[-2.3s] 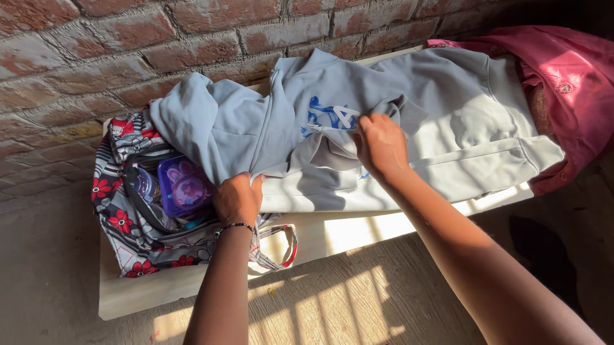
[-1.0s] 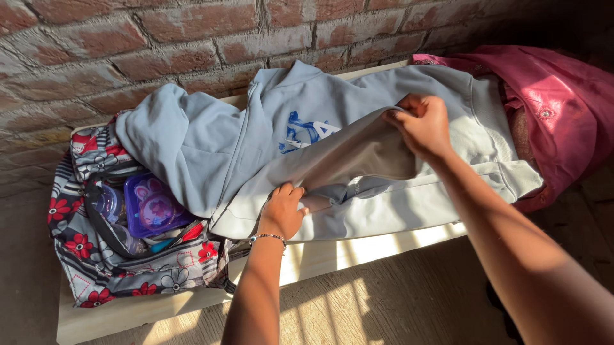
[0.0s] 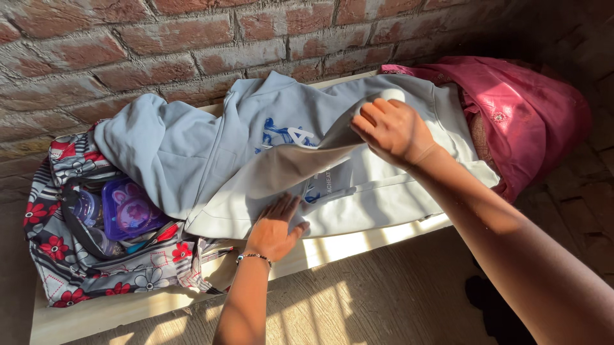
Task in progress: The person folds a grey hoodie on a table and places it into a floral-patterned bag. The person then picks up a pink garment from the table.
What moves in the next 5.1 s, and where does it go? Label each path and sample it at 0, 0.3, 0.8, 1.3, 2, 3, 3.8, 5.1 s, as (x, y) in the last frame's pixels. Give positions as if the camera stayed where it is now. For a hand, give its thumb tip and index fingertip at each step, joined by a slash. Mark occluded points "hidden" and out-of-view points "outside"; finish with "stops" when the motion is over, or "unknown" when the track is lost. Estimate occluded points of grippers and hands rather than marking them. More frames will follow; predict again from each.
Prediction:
grey hoodie with blue print: (302, 158) (302, 163) (304, 167) (302, 164) (307, 158) (309, 161) (317, 162) (318, 156)
left hand: (306, 222)/(297, 193) (281, 188)/(259, 155) (261, 209)/(265, 203) (274, 229)/(270, 212) (370, 196)/(359, 168) (366, 199)/(356, 171) (412, 195)/(400, 163) (347, 186)/(332, 163)
right hand: (365, 133)/(361, 124) (381, 142)/(372, 132) (401, 134)/(402, 131) (403, 190)/(403, 184) (435, 165)/(436, 166) (447, 154)/(452, 152) (459, 163)/(460, 171) (424, 193)/(427, 165)

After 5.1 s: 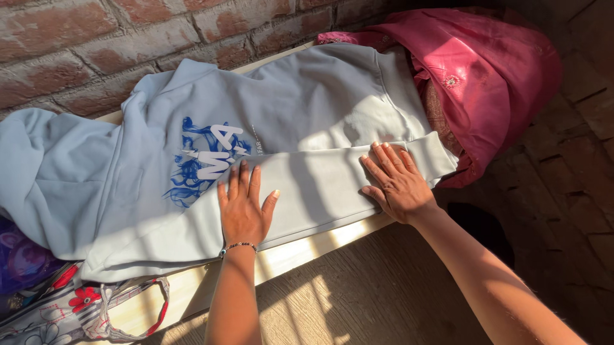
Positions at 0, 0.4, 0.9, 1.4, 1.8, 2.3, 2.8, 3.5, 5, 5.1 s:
grey hoodie with blue print: (235, 163) (234, 163) (231, 169) (231, 170) (234, 166) (238, 169) (235, 171) (232, 170) (237, 178) (233, 178)
left hand: (276, 192)/(255, 167) (227, 211)/(201, 190) (221, 200)/(205, 170) (233, 188)/(220, 165) (226, 143)/(213, 110) (211, 132)/(197, 126) (197, 129)/(198, 121) (206, 99)/(202, 97) (189, 64)/(180, 67) (166, 52)/(155, 59)
right hand: (363, 188)/(364, 154) (362, 190)/(363, 157) (313, 179)/(317, 151) (296, 181)/(256, 142) (277, 162)/(248, 141) (248, 169)/(241, 146) (246, 164)/(244, 150) (255, 102)/(258, 99) (288, 126)/(281, 118) (286, 128)/(281, 121)

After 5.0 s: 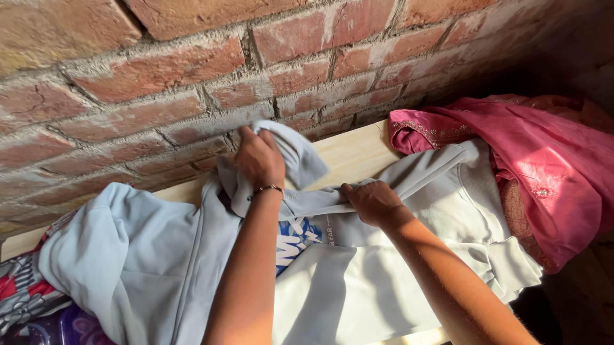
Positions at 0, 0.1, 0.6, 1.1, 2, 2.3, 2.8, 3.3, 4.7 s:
left hand: (269, 132)/(259, 133) (251, 122)/(239, 127) (155, 196)/(127, 180) (237, 186)/(240, 179) (240, 222)/(220, 215) (333, 186)/(331, 175) (393, 222)/(392, 204) (410, 222)/(406, 215) (419, 223)/(409, 192)
right hand: (355, 196)/(347, 185) (353, 197)/(347, 188) (363, 194)/(358, 186) (375, 190)/(374, 184) (414, 231)/(413, 215) (482, 164)/(505, 162) (491, 174)/(489, 172) (497, 175)/(508, 161) (435, 220)/(441, 188)

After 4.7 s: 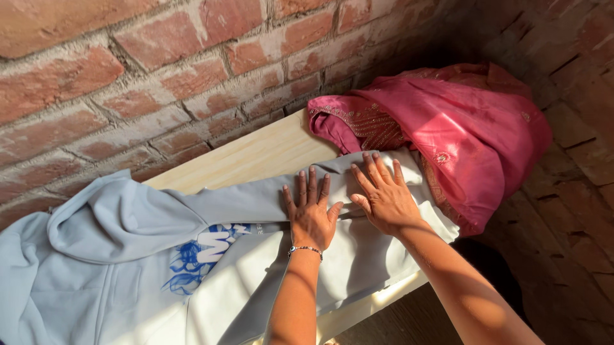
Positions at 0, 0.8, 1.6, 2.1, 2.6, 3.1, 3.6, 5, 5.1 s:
grey hoodie with blue print: (230, 249) (218, 258) (195, 268) (191, 261) (203, 265) (210, 264) (215, 258) (207, 259) (209, 260)
left hand: (341, 203)/(326, 174) (185, 220)/(157, 198) (87, 178)/(83, 168) (155, 223)/(138, 191) (159, 193)/(120, 169) (152, 208)/(129, 196) (164, 208)/(133, 182) (229, 231)/(211, 218) (240, 221)/(224, 213)
right hand: (353, 198)/(356, 166) (248, 197)/(253, 167) (156, 127)/(165, 150) (202, 133)/(205, 130) (299, 162)/(292, 156) (333, 186)/(331, 180) (362, 205)/(364, 203) (401, 205)/(403, 202) (401, 201)/(409, 199)

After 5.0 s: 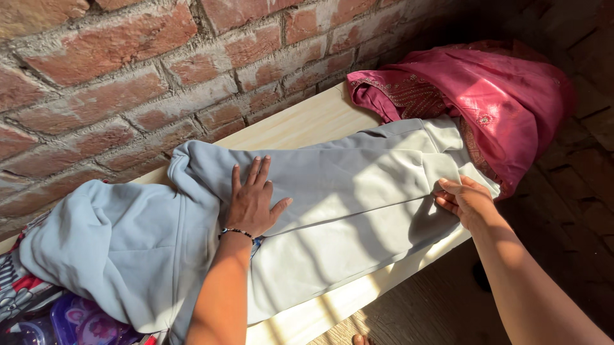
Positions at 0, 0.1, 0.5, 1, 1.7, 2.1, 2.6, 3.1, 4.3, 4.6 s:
grey hoodie with blue print: (264, 230) (265, 231) (273, 236) (277, 241) (278, 227) (268, 229) (271, 227) (271, 229) (271, 232) (273, 226)
left hand: (287, 202)/(266, 191) (297, 192)/(279, 186) (387, 200)/(393, 169) (350, 192)/(344, 159) (256, 167)/(239, 142) (210, 158)/(181, 123) (228, 153)/(220, 155) (199, 172)/(193, 163) (358, 199)/(352, 167) (354, 199)/(348, 169)
right hand: (445, 177)/(445, 175) (444, 173)/(449, 173) (452, 163)/(456, 163) (457, 157)/(460, 168) (470, 157)/(475, 160) (468, 154)/(475, 154) (366, 161)/(378, 133) (366, 183)/(383, 153) (469, 146)/(475, 154) (438, 136)/(443, 143)

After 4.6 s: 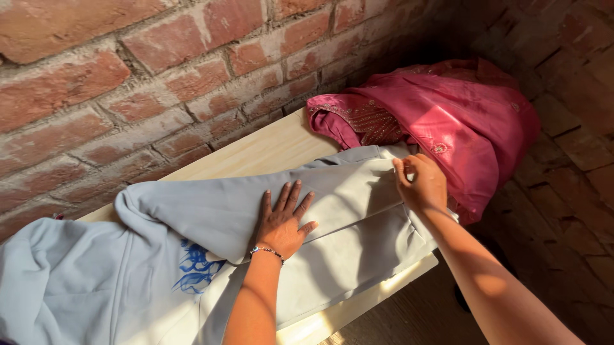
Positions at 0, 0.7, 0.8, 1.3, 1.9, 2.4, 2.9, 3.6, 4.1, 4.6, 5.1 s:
grey hoodie with blue print: (225, 257) (233, 255) (237, 250) (213, 263) (178, 283) (208, 273) (201, 285) (203, 285) (239, 284) (286, 256) (298, 245)
left hand: (314, 225)/(309, 193) (100, 247)/(56, 231) (79, 256)/(34, 246) outside/(12, 267) outside/(9, 256) outside/(13, 267) outside/(31, 243) outside/(43, 232) (47, 212)/(77, 236) (140, 235)/(133, 218) (201, 256)/(184, 221)
right hand: (396, 162)/(403, 168) (217, 206)/(226, 205) (200, 210)/(209, 209) (40, 244)/(83, 242) (15, 263)/(29, 258) (22, 239)/(32, 230) outside/(8, 242) (36, 269)/(66, 231) (158, 241)/(140, 225) (286, 223)/(271, 207) (262, 222)/(281, 216)

